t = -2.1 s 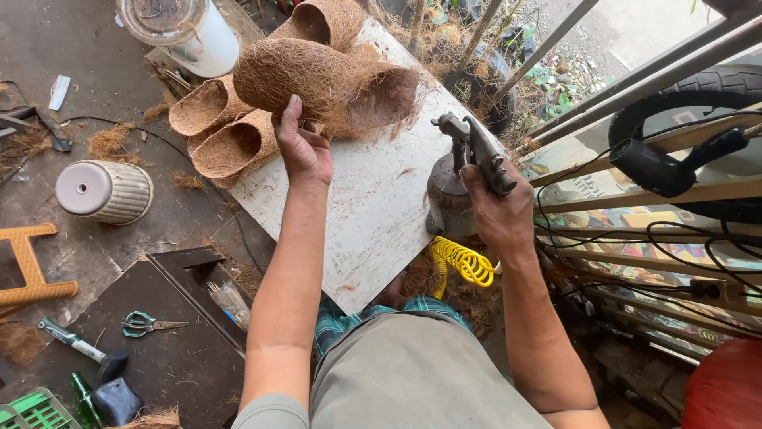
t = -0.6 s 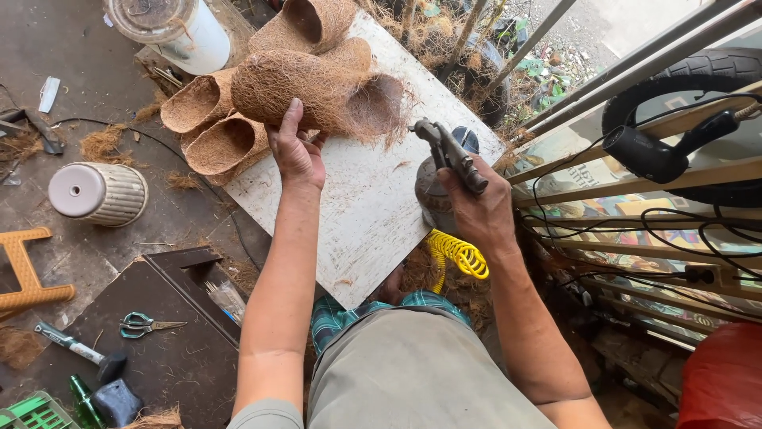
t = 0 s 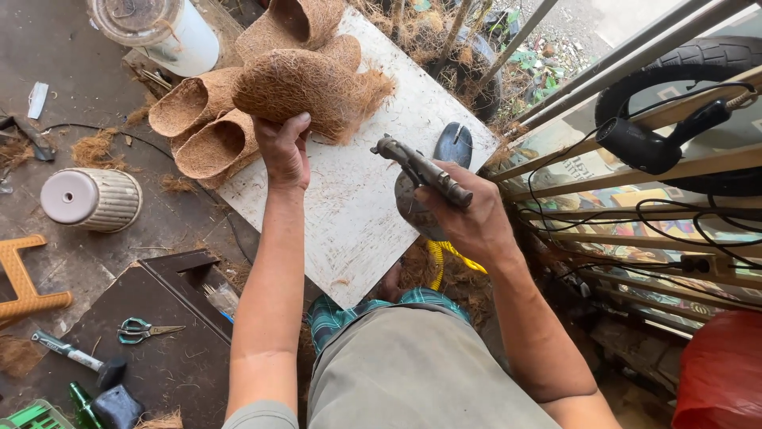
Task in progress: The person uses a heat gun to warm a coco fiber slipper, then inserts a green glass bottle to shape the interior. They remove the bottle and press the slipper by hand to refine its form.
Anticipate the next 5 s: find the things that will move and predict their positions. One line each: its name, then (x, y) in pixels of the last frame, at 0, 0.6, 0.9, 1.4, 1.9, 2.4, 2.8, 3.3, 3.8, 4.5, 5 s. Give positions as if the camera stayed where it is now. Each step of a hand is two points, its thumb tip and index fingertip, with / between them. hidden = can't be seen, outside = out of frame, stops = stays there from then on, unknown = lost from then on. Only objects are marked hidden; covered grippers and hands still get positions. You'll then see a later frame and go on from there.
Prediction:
frayed coco fiber slipper: (307, 91) (299, 101) (311, 97) (320, 95) (312, 95) (314, 94) (302, 94) (310, 98) (301, 89) (312, 97) (305, 121)
metal spray gun with yellow coiled hose: (424, 188) (450, 172) (442, 176) (412, 185) (421, 184) (421, 183) (445, 173) (446, 173) (437, 173) (416, 188) (424, 190)
left hand: (313, 113)/(272, 88) (290, 120)/(254, 96) (308, 109)/(274, 101) (299, 104)/(283, 105) (279, 107)/(271, 115) (276, 103)/(281, 109) (258, 111)/(271, 112) (253, 118)/(271, 115) (243, 119)/(259, 123) (261, 102)/(269, 107) (248, 89)/(264, 89)
right hand: (415, 192)/(418, 168) (448, 160)/(452, 162) (442, 171)/(449, 178) (410, 187)/(411, 169) (419, 187)/(420, 166) (411, 186)/(414, 166) (442, 170)/(447, 168) (455, 166)/(457, 177) (437, 170)/(446, 180) (406, 190)/(410, 171) (423, 195)/(424, 177)

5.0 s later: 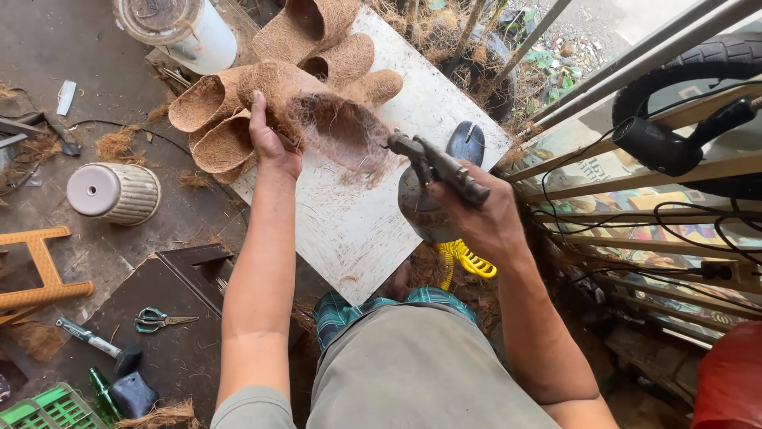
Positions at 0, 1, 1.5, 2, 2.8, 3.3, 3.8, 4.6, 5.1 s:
frayed coco fiber slipper: (316, 114) (388, 189) (388, 189) (388, 189) (388, 189) (388, 189) (388, 189) (388, 189) (336, 198)
metal spray gun with yellow coiled hose: (432, 186) outside outside outside outside stops
black hair-dryer-style heat gun: (670, 143) (670, 143) (670, 143) (670, 143) (670, 143) (699, 155) outside (426, 209) (404, 227)
left hand: (262, 84)/(277, 86) (342, 143)/(322, 135) outside unknown
right hand: (430, 190)/(432, 172) outside outside outside (712, 148)/(681, 119) (740, 145)/(714, 132) outside (424, 244)/(430, 231) (383, 262)/(391, 268)

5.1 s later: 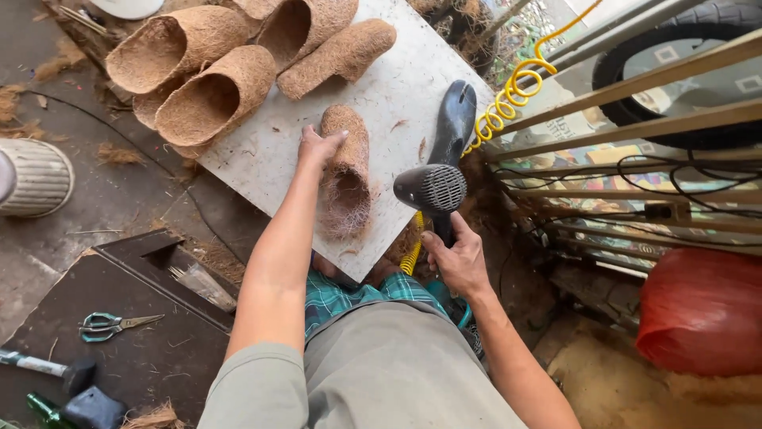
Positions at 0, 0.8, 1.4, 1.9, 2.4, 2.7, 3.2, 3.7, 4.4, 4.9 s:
frayed coco fiber slipper: (345, 169) (295, 195) (221, 209) (149, 232) (121, 303) (161, 266) (138, 286) (38, 311) outside outside
black hair-dryer-style heat gun: (432, 195) (386, 283) (284, 375) (225, 387) (209, 395) (182, 414) (166, 427) (198, 408) (197, 420) (199, 419)
left hand: (346, 134)/(311, 128) (273, 177)/(278, 180) (220, 180)/(228, 172) (178, 168)/(194, 148) (139, 172)/(192, 136) (189, 172)/(203, 147) (170, 168)/(195, 139) (121, 173)/(149, 135) (104, 182)/(121, 148) (96, 186)/(121, 149)
right hand: (422, 235)/(430, 239) (446, 256)/(423, 242) (425, 273)/(400, 244) (394, 276)/(373, 249) (378, 290)/(363, 258) (371, 285)/(358, 253) (355, 293)/(345, 262) (346, 312)/(345, 286) (342, 323)/(347, 297) (341, 327)/(345, 298)

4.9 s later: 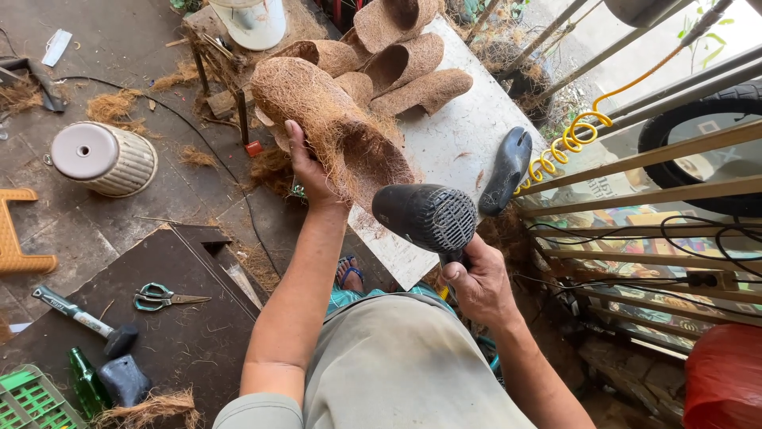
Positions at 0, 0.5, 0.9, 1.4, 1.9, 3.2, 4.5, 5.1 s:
frayed coco fiber slipper: (331, 129) (348, 140) (330, 134) (330, 132) (345, 141) (327, 112) (322, 110) (393, 119)
black hair-dryer-style heat gun: (430, 222) (445, 207) (444, 219) (454, 215) (466, 187) (460, 203) (447, 194) (490, 148)
left hand: (304, 113)/(299, 105) (327, 118)/(321, 109) (292, 116)/(289, 111) (290, 115)/(283, 110) (312, 122)/(306, 115) (275, 102)/(298, 78) (274, 100)/(305, 91) (367, 97)/(362, 94)
right hand: (445, 268)/(440, 256) (459, 257)/(444, 247) (456, 266)/(450, 254) (464, 260)/(460, 251) (471, 234)/(463, 224) (465, 247)/(462, 239) (454, 239)/(450, 236) (506, 202)/(486, 193)

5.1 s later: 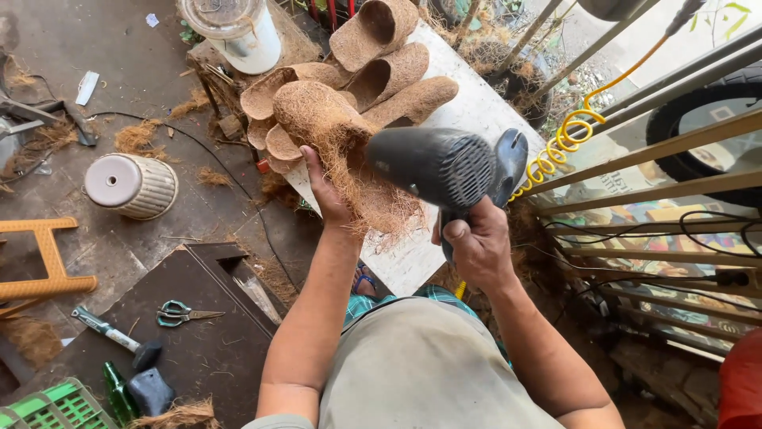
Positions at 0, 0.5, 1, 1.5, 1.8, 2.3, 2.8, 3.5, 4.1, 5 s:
frayed coco fiber slipper: (339, 151) (366, 146) (409, 149) (379, 143) (363, 144) (428, 156) (379, 145) (392, 148) (405, 160) (419, 157)
black hair-dryer-style heat gun: (437, 173) (520, 176) (514, 189) (513, 202) (518, 202) (523, 173) (525, 181) (504, 189) (541, 162) (557, 160)
left hand: (299, 138)/(315, 126) (331, 152)/(322, 150) (399, 150)/(376, 139) (357, 157)/(355, 134) (335, 164)/(329, 151) (415, 148)/(405, 132) (355, 157)/(338, 148) (364, 162)/(376, 133) (370, 163)/(392, 135) (393, 158)/(423, 129)
right hand: (452, 227)/(441, 215) (538, 221)/(519, 219) (546, 235)/(517, 228) (546, 243)/(525, 232) (547, 244)/(529, 236) (548, 222)/(519, 210) (548, 223)/(523, 216) (533, 231)/(510, 220) (560, 207)/(532, 198) (594, 203)/(549, 198)

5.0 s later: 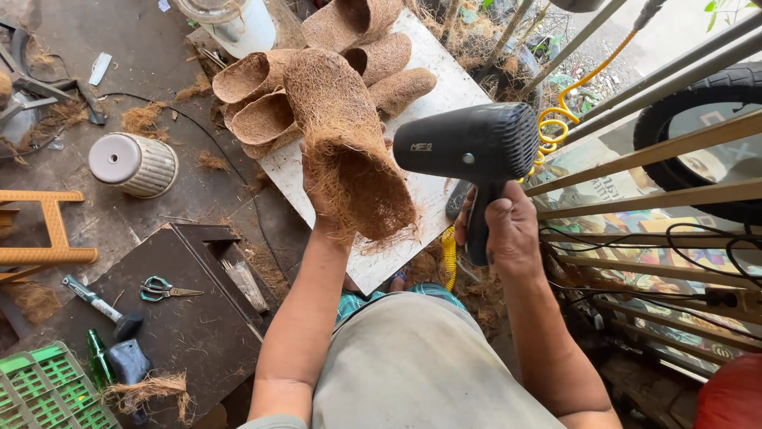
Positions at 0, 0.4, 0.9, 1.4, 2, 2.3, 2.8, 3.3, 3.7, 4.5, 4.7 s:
frayed coco fiber slipper: (343, 143) (362, 144) (354, 139) (324, 139) (312, 143) (329, 150) (351, 153) (505, 191) (572, 190) (596, 194) (582, 193)
black hair-dryer-style heat gun: (474, 153) (474, 133) (455, 132) (446, 165) (477, 166) (505, 168) (524, 176) (712, 192) outside outside outside
left hand: (313, 142)/(347, 114) (326, 147)/(365, 124) (342, 144)/(341, 124) (294, 138)/(315, 122) (266, 152)/(298, 127) (262, 130)/(309, 100) (314, 100)/(394, 59) (478, 157)/(519, 157) (554, 147)/(583, 155) (582, 148)/(603, 157) (565, 149)/(588, 154)
right hand: (502, 199)/(470, 193) (506, 185)/(471, 179) (478, 187)/(457, 176) (461, 209)/(445, 205) (488, 211)/(479, 200) (519, 209)/(498, 202) (536, 214)/(514, 204) (663, 223)/(672, 191) outside outside outside

